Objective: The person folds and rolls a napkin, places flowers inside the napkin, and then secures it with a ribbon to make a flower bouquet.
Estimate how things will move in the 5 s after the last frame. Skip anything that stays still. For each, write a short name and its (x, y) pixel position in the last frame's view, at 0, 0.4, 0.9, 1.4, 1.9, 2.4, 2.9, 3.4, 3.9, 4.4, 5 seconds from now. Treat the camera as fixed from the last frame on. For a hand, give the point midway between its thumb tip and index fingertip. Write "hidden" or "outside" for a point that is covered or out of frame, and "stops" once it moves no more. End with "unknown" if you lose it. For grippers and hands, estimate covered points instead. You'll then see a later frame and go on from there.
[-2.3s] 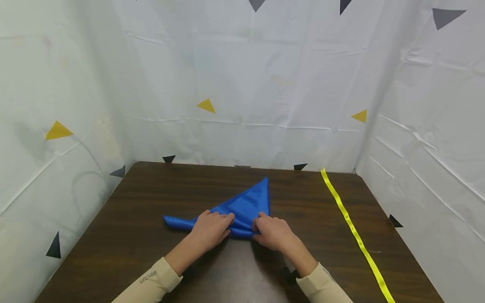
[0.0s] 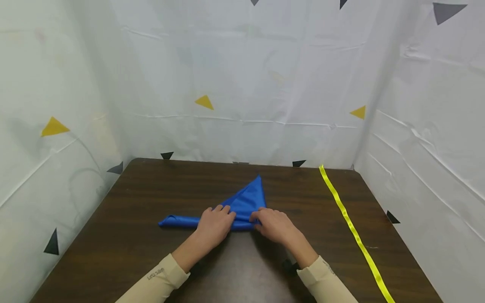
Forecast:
blue satin napkin: (233, 214) (233, 213) (234, 212) (234, 211) (232, 210) (231, 210) (230, 212) (230, 216) (230, 216) (228, 220) (226, 221)

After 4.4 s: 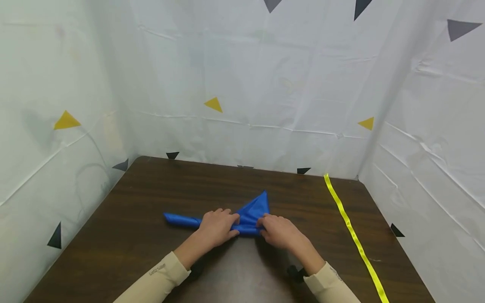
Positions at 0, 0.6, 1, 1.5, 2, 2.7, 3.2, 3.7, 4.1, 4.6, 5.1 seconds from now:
blue satin napkin: (231, 224) (229, 225) (228, 225) (226, 230) (225, 229) (224, 231) (224, 229) stops

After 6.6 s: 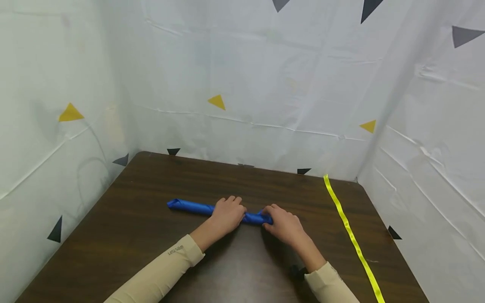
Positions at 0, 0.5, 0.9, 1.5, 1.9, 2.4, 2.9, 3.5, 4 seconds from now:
blue satin napkin: (222, 213) (222, 214) (226, 208) (228, 205) (230, 204) (239, 205) (248, 208) (252, 209) hidden
left hand: (247, 212) (247, 213) (247, 214) (246, 203) (233, 195) (241, 194) (252, 195) (258, 196) unknown
right hand: (264, 217) (263, 221) (266, 220) (263, 222) (262, 224) (254, 230) (249, 241) (248, 247) unknown

